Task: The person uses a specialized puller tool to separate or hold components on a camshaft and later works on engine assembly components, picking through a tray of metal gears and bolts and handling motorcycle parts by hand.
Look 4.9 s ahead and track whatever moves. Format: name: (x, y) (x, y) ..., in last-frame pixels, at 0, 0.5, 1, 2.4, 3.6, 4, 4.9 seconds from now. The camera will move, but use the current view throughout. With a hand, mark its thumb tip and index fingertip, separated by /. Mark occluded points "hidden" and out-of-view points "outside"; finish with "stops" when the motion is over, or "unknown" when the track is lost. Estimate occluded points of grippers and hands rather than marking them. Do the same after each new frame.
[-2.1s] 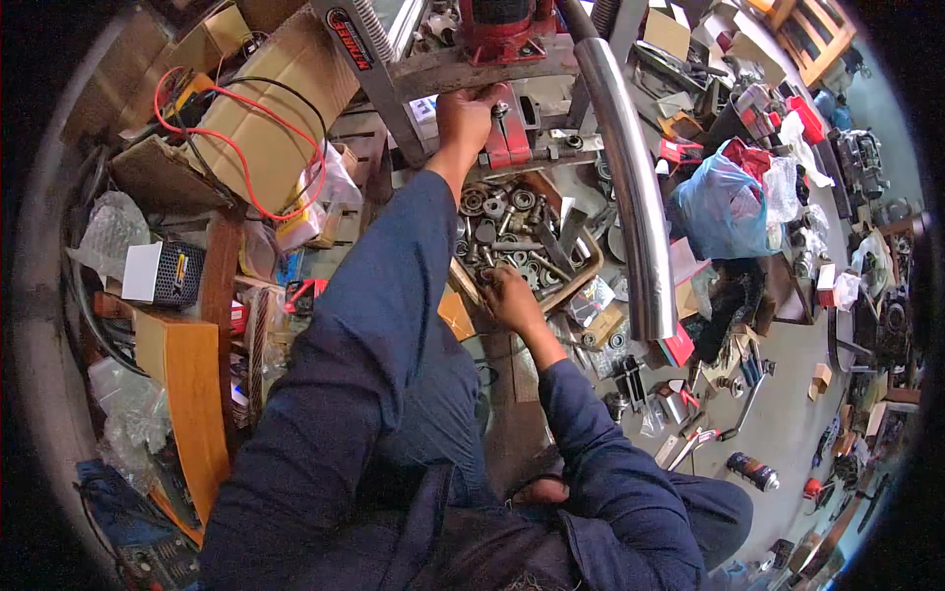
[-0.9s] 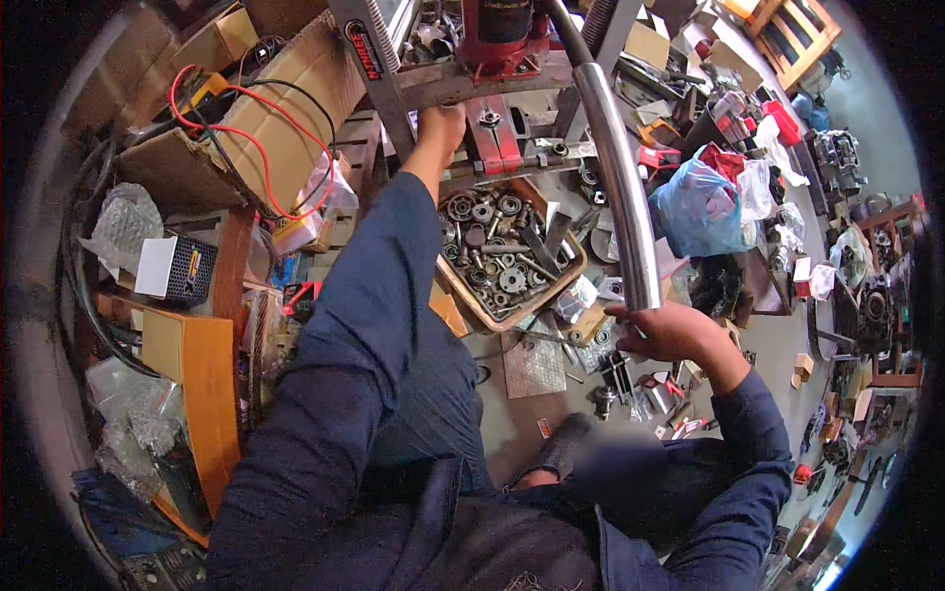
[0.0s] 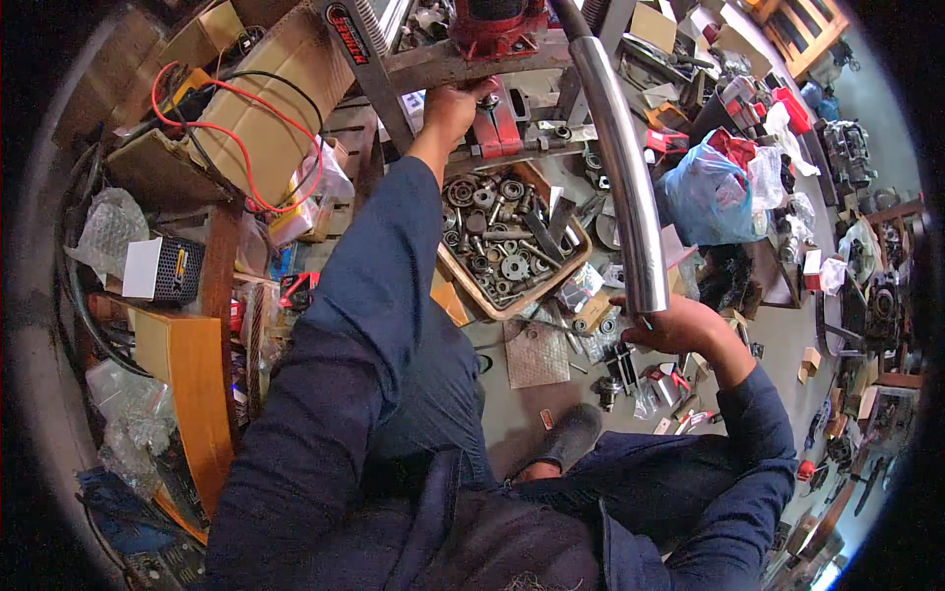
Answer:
small steel pin with collar: (489, 102) (492, 102) (485, 99) (494, 95) (450, 84) (446, 84) (496, 102)
left hand: (497, 88)/(490, 68) (495, 83)/(495, 71) (483, 88)/(476, 79) (494, 86)/(490, 80) (463, 69)/(458, 71) (453, 70)/(455, 66) (450, 286)/(453, 278)
right hand: (630, 336)/(619, 300) (627, 340)/(617, 305) (628, 347)/(617, 309) (630, 348)/(621, 310) (757, 324)/(759, 293) (805, 350)/(809, 327) (635, 454)/(633, 449)

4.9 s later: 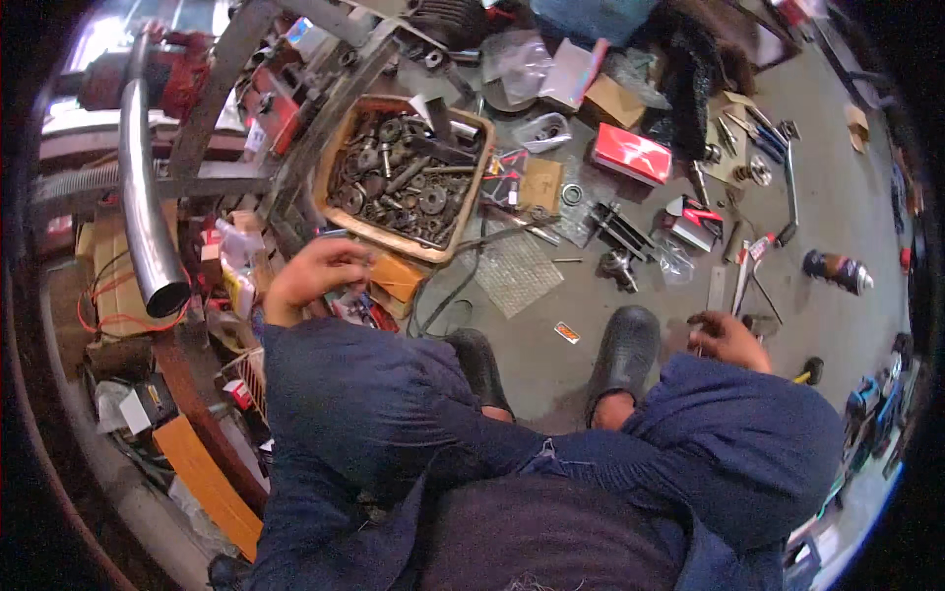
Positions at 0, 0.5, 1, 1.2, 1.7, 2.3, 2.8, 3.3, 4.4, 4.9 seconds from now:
round silver disc with holes: (433, 199) (433, 199) (433, 199) (433, 199) (433, 199) hidden hidden hidden (362, 204) (371, 214)
short shiny steel shaft: hidden hidden hidden hidden (436, 201) (436, 201) (405, 195) hidden hidden hidden
left hand: (357, 269)/(364, 258) (442, 230)/(441, 220) (434, 227)/(432, 217) (459, 207)/(463, 197) (392, 195)/(392, 186) (405, 201)/(409, 179) (401, 201)/(401, 189) (394, 196)/(380, 183) (400, 200)/(396, 198) (376, 200)/(350, 190)
right hand: (696, 329)/(695, 320) (644, 373)/(648, 369) (646, 371)/(650, 374) (646, 369)/(649, 373) (647, 363)/(652, 369) (649, 362)/(654, 369) (650, 359)/(655, 368) stops

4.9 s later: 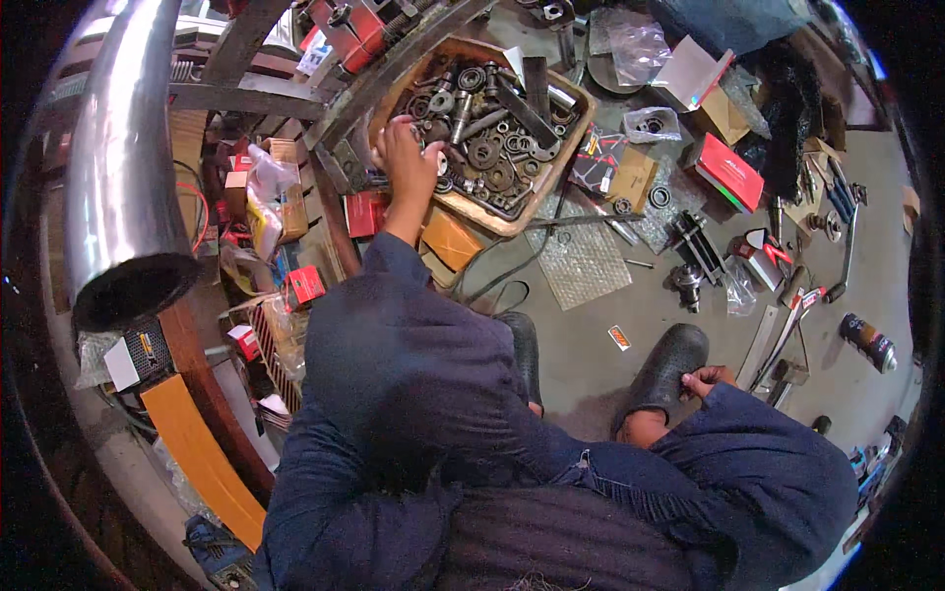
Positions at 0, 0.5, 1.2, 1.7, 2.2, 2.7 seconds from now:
left hand: (445, 148)/(419, 131) (543, 218)/(539, 191) (505, 201)/(494, 170) (542, 207)/(539, 188) (474, 172)/(470, 163) (483, 167)/(482, 171)

